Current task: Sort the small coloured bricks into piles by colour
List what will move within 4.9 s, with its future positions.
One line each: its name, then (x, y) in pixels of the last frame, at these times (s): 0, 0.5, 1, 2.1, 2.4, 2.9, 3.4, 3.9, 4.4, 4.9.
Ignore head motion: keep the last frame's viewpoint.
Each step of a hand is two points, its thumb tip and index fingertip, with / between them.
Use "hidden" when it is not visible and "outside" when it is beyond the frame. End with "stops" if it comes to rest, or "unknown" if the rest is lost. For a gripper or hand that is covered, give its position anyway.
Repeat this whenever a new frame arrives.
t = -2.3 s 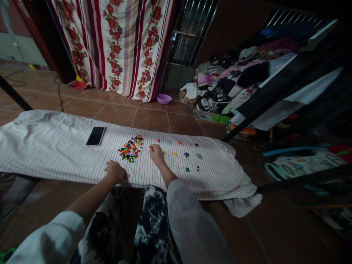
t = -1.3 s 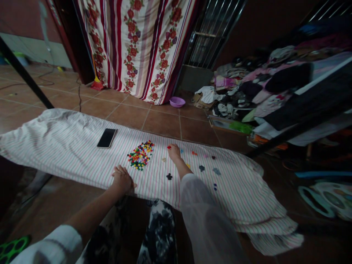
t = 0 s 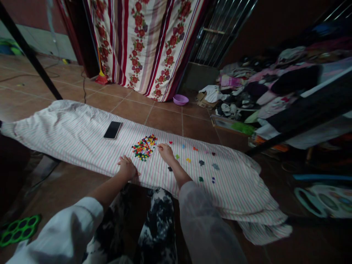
small red brick: hidden hidden (149, 155) (161, 147) (173, 144) (173, 144) (171, 143) hidden hidden hidden
right hand: (161, 149)/(157, 147) (152, 156)/(147, 154) (150, 158)/(147, 156) (161, 149)/(159, 147) (174, 145)/(171, 143) (174, 146)/(170, 143) (172, 145)/(169, 142) (152, 152)/(149, 151) stops

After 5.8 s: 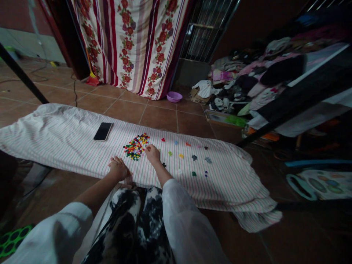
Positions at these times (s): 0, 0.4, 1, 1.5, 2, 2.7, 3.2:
small dark green brick: (145, 148) (156, 150) (198, 169) (196, 173) stops
right hand: (147, 149)/(145, 148) (157, 152)/(155, 150) (198, 172)/(196, 168) (198, 177)/(195, 173) (194, 175)/(191, 170) (192, 175)/(190, 169) (195, 174)/(193, 170)

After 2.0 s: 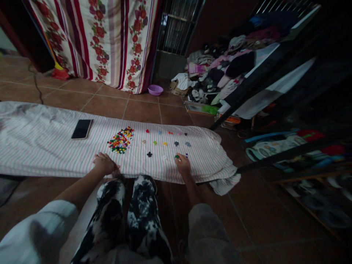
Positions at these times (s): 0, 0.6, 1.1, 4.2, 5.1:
right hand: (177, 159)/(175, 155) (176, 159)/(173, 154) (177, 157)/(176, 154) (175, 157)/(173, 155) (162, 148)/(160, 147)

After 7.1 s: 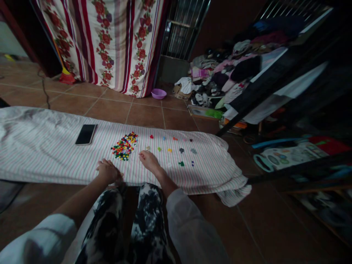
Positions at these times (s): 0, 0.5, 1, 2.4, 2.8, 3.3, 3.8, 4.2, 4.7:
small pink brick: (140, 154) (185, 142) (186, 140) hidden (183, 139) (183, 139) (183, 139) (183, 139) hidden
small pink brick: hidden hidden hidden hidden hidden hidden hidden (129, 145) (168, 139)
right hand: (141, 156)/(139, 156) (185, 146)/(182, 143) (187, 142)/(184, 139) (180, 139)/(178, 137) (141, 147)/(138, 148) (128, 150)/(127, 150) (128, 148)/(127, 149) (130, 149)/(127, 147) (169, 142)/(166, 140)

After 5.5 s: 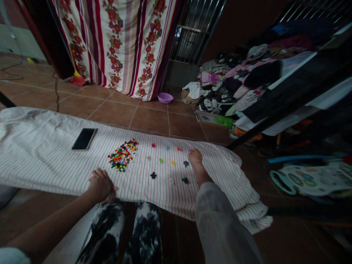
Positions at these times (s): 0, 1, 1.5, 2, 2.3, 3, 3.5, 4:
right hand: (192, 155)/(189, 151) (189, 152)/(189, 150) (184, 152)/(180, 149) (182, 150)/(178, 147) (173, 145)/(169, 142) (127, 164)/(123, 164) stops

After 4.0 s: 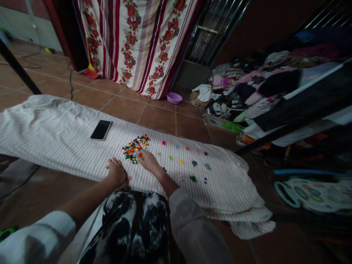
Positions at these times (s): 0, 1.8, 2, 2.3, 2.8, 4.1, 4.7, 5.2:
small orange brick: (138, 155) (187, 149) stops
small grey brick: hidden hidden hidden hidden hidden hidden (134, 150) (159, 154)
left hand: (128, 176)/(119, 161) (128, 176)/(119, 163) (128, 176)/(119, 162) (129, 176)/(119, 162) (129, 175)/(120, 162) (117, 152)/(117, 153) stops
right hand: (139, 157)/(137, 157) (189, 151)/(189, 146) (182, 147)/(180, 142) (157, 151)/(153, 148) (137, 159)/(132, 158) (125, 153)/(123, 154) (134, 149)/(134, 148) (162, 155)/(162, 153)

